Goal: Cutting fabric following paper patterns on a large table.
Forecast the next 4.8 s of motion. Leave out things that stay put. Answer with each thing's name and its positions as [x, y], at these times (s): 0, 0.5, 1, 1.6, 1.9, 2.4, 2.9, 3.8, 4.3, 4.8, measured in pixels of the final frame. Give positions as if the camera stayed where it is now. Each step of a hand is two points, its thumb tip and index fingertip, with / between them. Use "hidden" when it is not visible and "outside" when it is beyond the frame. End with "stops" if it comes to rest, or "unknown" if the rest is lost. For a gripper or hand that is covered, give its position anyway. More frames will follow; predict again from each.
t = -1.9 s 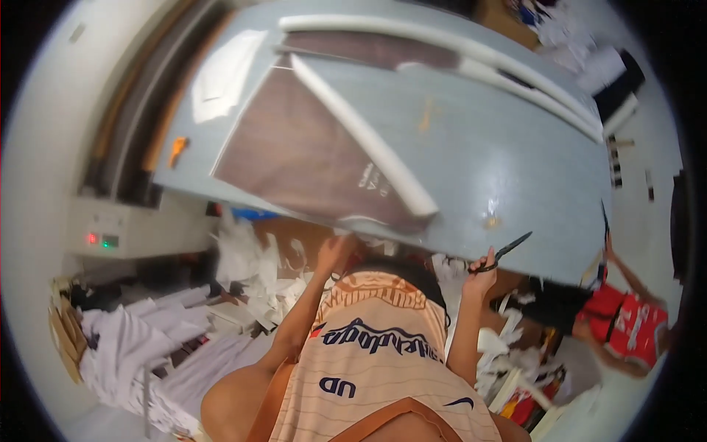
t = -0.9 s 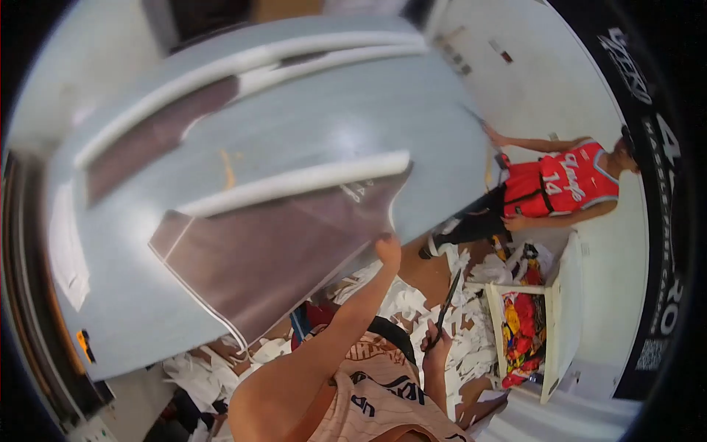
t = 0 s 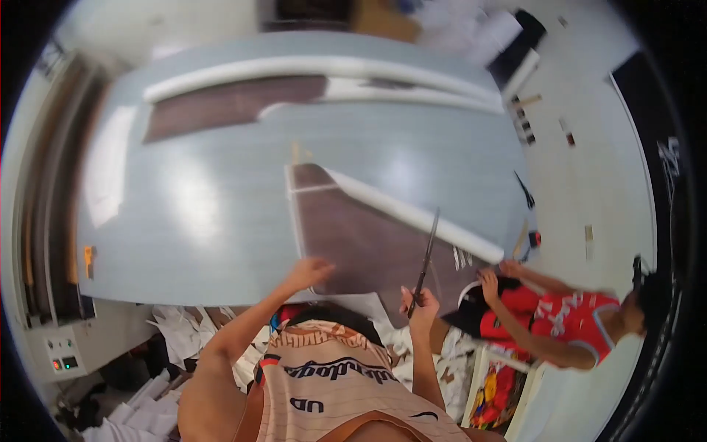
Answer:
large black tailor scissors: [424, 269] [338, 193] [384, 125] [388, 117] [382, 120] [384, 136] [389, 180] [384, 258] [401, 295] [452, 271]
long roll of printed pattern paper: [315, 77] [315, 77] [315, 77] [337, 81] [335, 84] [335, 92] [332, 127] [349, 187] [350, 177] [359, 195]
left hand: [331, 267]/[327, 269] [263, 193]/[262, 198] [339, 108]/[344, 126] [344, 111]/[345, 117] [344, 111]/[342, 118] [347, 124]/[345, 132] [345, 165]/[342, 174] [342, 239]/[339, 249] [337, 244]/[336, 249] [451, 252]/[446, 249]
right hand: [407, 290]/[411, 295] [318, 214]/[322, 216] [367, 129]/[369, 137] [374, 112]/[372, 118] [367, 114]/[369, 121] [374, 131]/[374, 133] [371, 171]/[374, 176] [369, 246]/[371, 253] [388, 293]/[387, 295] [450, 286]/[452, 285]

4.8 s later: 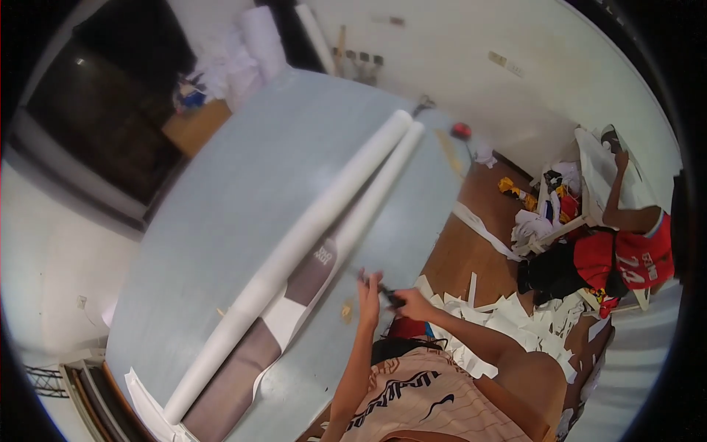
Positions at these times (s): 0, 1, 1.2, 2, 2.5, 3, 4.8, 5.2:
large black tailor scissors: [384, 291] [402, 201] [406, 201] [393, 213] [349, 274] [284, 402] [306, 425] [299, 441]
long roll of printed pattern paper: [282, 276] [282, 276] [282, 276] [282, 276] [282, 276] [270, 310] [290, 319] [280, 337]
dark green-handled scissors: [422, 106] [421, 115] [417, 113] [414, 120] stops
left hand: [363, 280]/[363, 277] [406, 195]/[408, 201] [409, 197]/[411, 204] [399, 208]/[401, 214] [347, 267]/[349, 275] [255, 404]/[274, 404] [285, 424]/[288, 425] [292, 432]/[295, 432]
right hand: [394, 307]/[399, 301] [418, 108]/[417, 105] [411, 105]/[409, 103] [401, 113]/[405, 110] [365, 186]/[364, 184] [326, 272]/[333, 260] [333, 346]/[332, 342] [340, 360]/[342, 359]

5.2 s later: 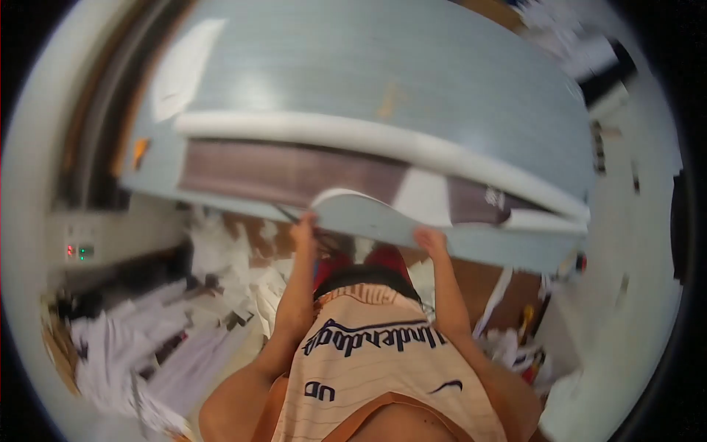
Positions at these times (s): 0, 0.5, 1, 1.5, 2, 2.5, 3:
large black tailor scissors: [303, 225] [369, 223] [400, 226] [388, 221] [390, 226] [392, 224] [379, 231]
long roll of printed pattern paper: [381, 152] [410, 158] [441, 171] [434, 170] [425, 163] [432, 151] [412, 128]
left hand: [313, 213]/[311, 216] [382, 217]/[376, 223] [409, 208]/[407, 214] [403, 224]/[401, 227] [404, 223]/[402, 227] [405, 223]/[405, 227] [396, 226]/[395, 231]
right hand: [425, 228]/[424, 228] [439, 166]/[438, 138] [442, 165]/[443, 150] [449, 176]/[446, 157] [450, 166]/[454, 137] [456, 136]/[441, 143] [465, 86]/[450, 96]

